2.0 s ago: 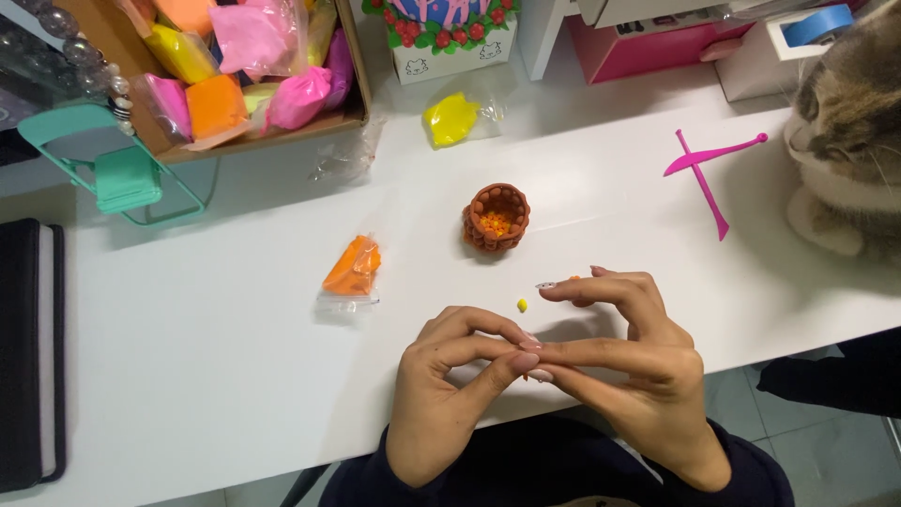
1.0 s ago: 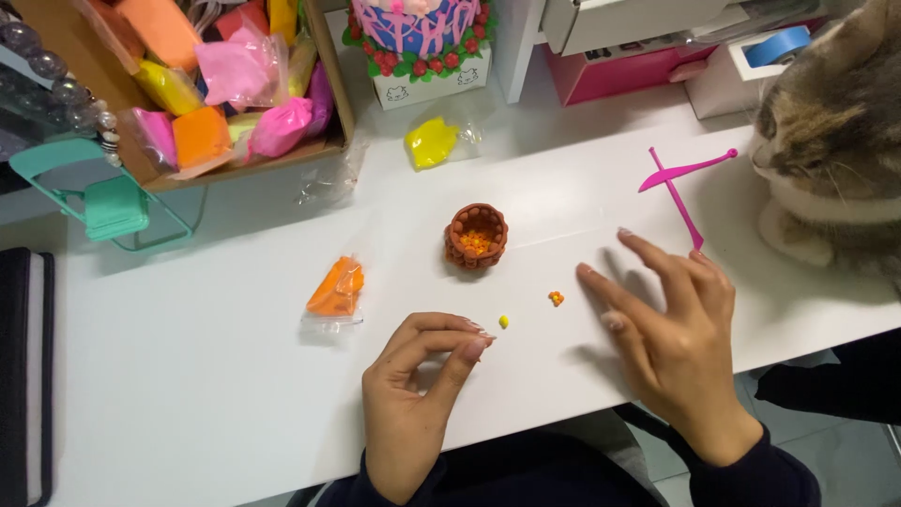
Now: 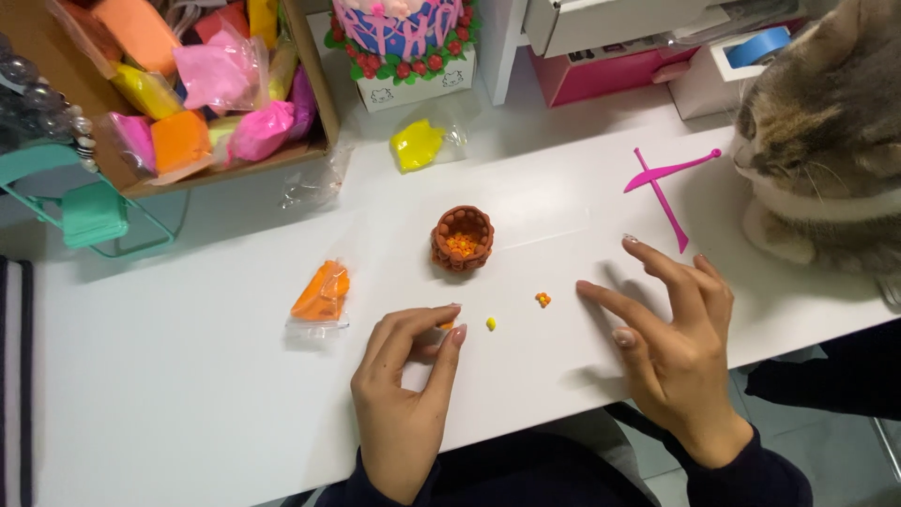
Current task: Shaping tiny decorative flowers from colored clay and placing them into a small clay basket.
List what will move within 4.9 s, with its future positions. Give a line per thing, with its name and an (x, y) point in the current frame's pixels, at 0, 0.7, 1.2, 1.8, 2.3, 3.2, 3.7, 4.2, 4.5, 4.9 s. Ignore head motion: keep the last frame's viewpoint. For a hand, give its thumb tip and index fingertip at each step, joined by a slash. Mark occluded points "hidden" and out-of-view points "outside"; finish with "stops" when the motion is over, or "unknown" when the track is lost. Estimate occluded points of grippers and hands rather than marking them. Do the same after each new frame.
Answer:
small orange clay flower: (542, 299) hidden hidden (544, 304) (561, 314) (580, 296) (586, 305) (592, 313) (596, 319) (599, 318)
left hand: (454, 331)/(457, 315) (461, 333)/(457, 309) (465, 333)/(461, 312) (465, 336)/(466, 314) (526, 344)/(527, 316) (571, 295)/(573, 274) (585, 313)/(573, 267) (588, 311)/(573, 268) (588, 308)/(580, 261) (595, 315)/(574, 266)
right hand: (627, 330)/(585, 287) (625, 347)/(542, 297) (581, 376)/(538, 298) (543, 320)/(536, 293) (562, 321)/(561, 310) (582, 306)/(582, 285) (590, 310)/(591, 289) (588, 329)/(586, 287) (593, 328)/(594, 307) (585, 327)/(585, 295)

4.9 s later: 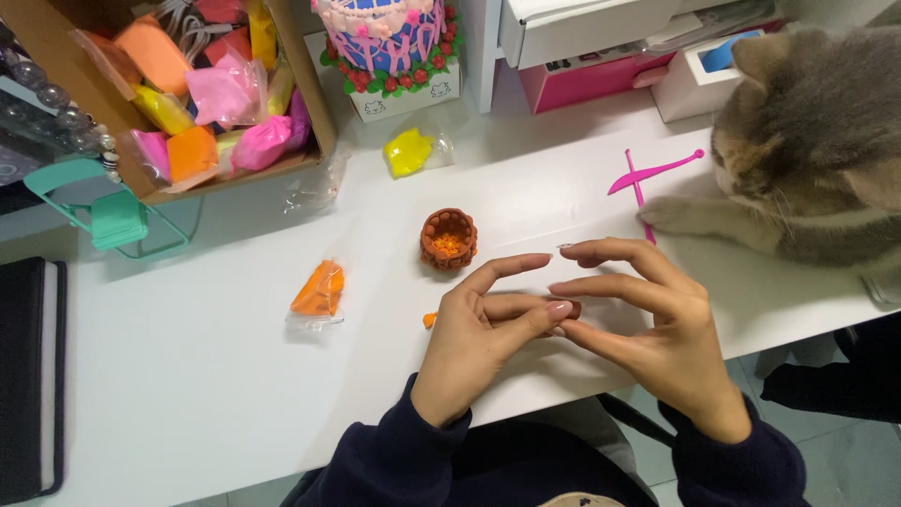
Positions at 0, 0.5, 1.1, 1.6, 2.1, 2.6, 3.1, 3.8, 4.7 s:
small orange clay flower: (572, 311) (575, 313) (571, 323) hidden hidden hidden (547, 314) (522, 330) (503, 302)
left hand: (564, 308)/(551, 263) (566, 314)/(555, 259) (565, 314)/(558, 261) (572, 326)/(561, 263) (566, 325)/(555, 264) (570, 326)/(557, 265) (511, 320)/(533, 288) (499, 305)/(529, 312) (509, 308)/(519, 270)
right hand: (558, 320)/(556, 289) (558, 317)/(562, 300) (568, 328)/(567, 314) (575, 339)/(567, 321) (570, 336)/(562, 301) (562, 335)/(557, 311) (549, 316)/(551, 300) (520, 335)/(515, 314) (604, 302)/(609, 266)

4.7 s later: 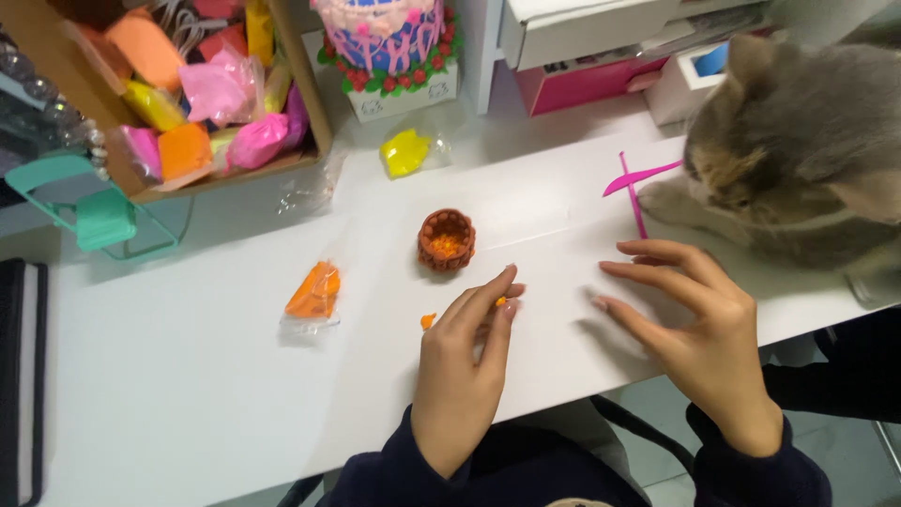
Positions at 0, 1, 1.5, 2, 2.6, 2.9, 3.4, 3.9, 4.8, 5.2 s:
small orange clay flower: (501, 301) (513, 308) (513, 308) (513, 308) (513, 308) (513, 308) (521, 305) stops
pink knife-shaped sculpting tool: (649, 173) (621, 192) (576, 262) (645, 318) (657, 287) (614, 318) (579, 357) (573, 358) (602, 300) (593, 295)
left hand: (506, 307)/(516, 270) (486, 337)/(481, 304) (512, 310)/(507, 303) (531, 323)/(529, 326) (500, 326)/(497, 306) (519, 347)/(509, 304) (521, 346)/(519, 304) (521, 347)/(521, 305) (520, 347)/(508, 300) (521, 346)/(513, 306)
right hand: (599, 301)/(604, 265) (606, 205)/(584, 199) (593, 262)/(581, 253) (643, 297)/(628, 283) (613, 296)/(597, 294) (581, 324)/(600, 311) (566, 351)/(578, 350) (560, 351)/(567, 349) (591, 306)/(580, 304) (580, 300)/(572, 300)

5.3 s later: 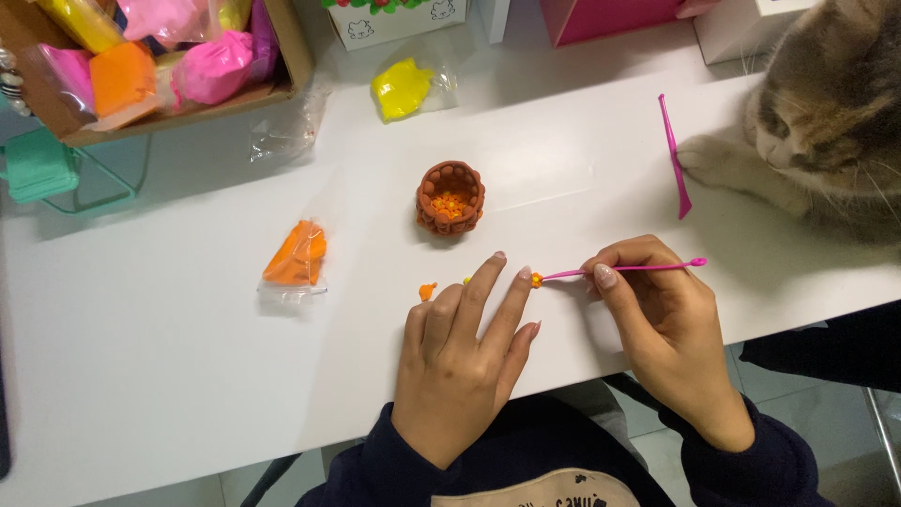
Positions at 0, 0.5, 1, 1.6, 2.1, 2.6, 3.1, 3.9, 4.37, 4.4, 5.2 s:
pink knife-shaped sculpting tool: (625, 269) (621, 270) (639, 277) (596, 210) (593, 214) (596, 213) (601, 228) (635, 276) (630, 277) (630, 277) (615, 299)
right hand: (602, 272)/(590, 272) (598, 272)/(588, 275) (619, 275)/(609, 272) (591, 207)/(574, 238) (588, 213)/(570, 242) (589, 214)/(572, 242) (594, 227)/(573, 251) (625, 271)/(595, 273) (619, 273)/(589, 275) (619, 273)/(589, 275) (600, 290)/(579, 289)

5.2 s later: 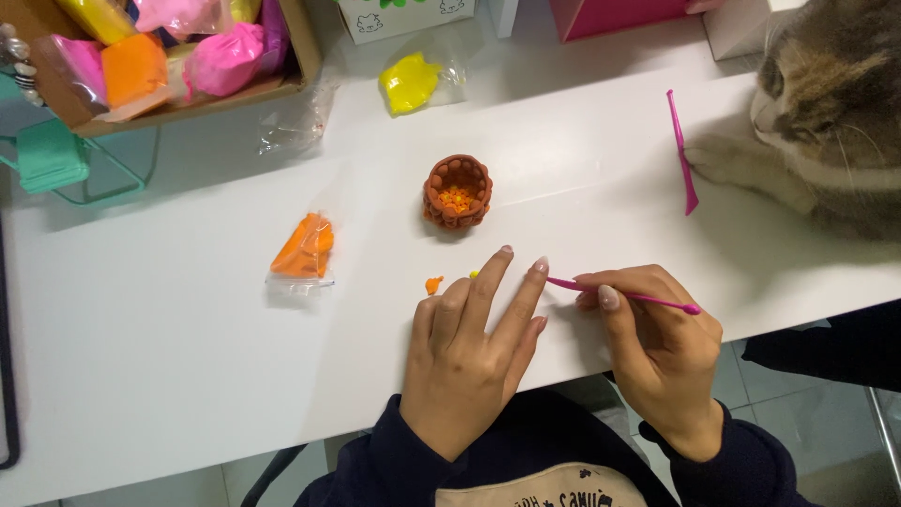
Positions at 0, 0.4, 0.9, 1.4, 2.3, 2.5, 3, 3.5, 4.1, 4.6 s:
small orange clay flower: (539, 273) (535, 273) (534, 275) (535, 275) hidden hidden (528, 243) stops
small yellow clay lump: (473, 273) (473, 273) (473, 273) (473, 273) (473, 273) (473, 273) (473, 273) (484, 280) (545, 352) hidden
pink knife-shaped sculpting tool: (622, 294) (641, 251) (590, 210) (588, 212) (614, 212) (615, 212) (646, 202) (626, 197) stops
left hand: (541, 312)/(541, 264) (531, 309)/(514, 256) (532, 311)/(522, 264) (530, 311)/(528, 267) (558, 281)/(537, 225) (555, 281)/(534, 226) (528, 288)/(509, 240) (472, 280)/(476, 282) (536, 342)/(540, 344) (535, 346)/(539, 346)
right hand: (608, 285)/(586, 283) (634, 246)/(607, 253) (588, 203)/(574, 241) (584, 206)/(572, 243) (606, 212)/(574, 221) (612, 212)/(576, 219) (637, 207)/(614, 184) (612, 217)/(613, 185) (548, 360)/(547, 336) (548, 354)/(546, 347)

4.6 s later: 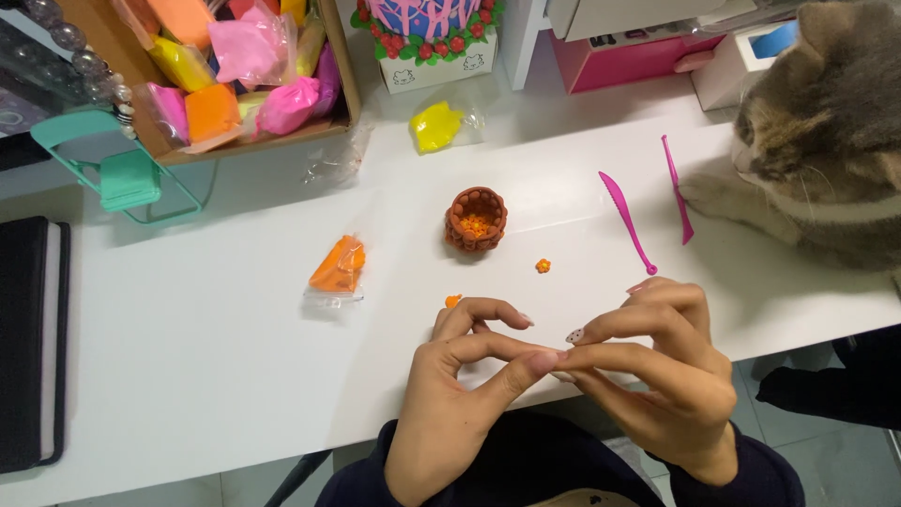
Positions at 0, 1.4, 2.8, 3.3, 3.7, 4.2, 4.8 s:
small orange clay lump: (452, 300) (452, 300) hidden (467, 277) (482, 285) (501, 295) (500, 296)
left hand: (550, 356)/(554, 356) (476, 293)/(472, 271) (449, 313)/(454, 313) (469, 283)/(466, 265) (465, 281)/(470, 274) (495, 301)/(499, 291) (495, 300)/(499, 292)
right hand: (563, 361)/(561, 355) (542, 335)/(530, 304) (573, 364)/(562, 314) (562, 386)/(544, 322) (572, 366)/(561, 289) (584, 315)/(579, 291) (553, 359)/(545, 304)

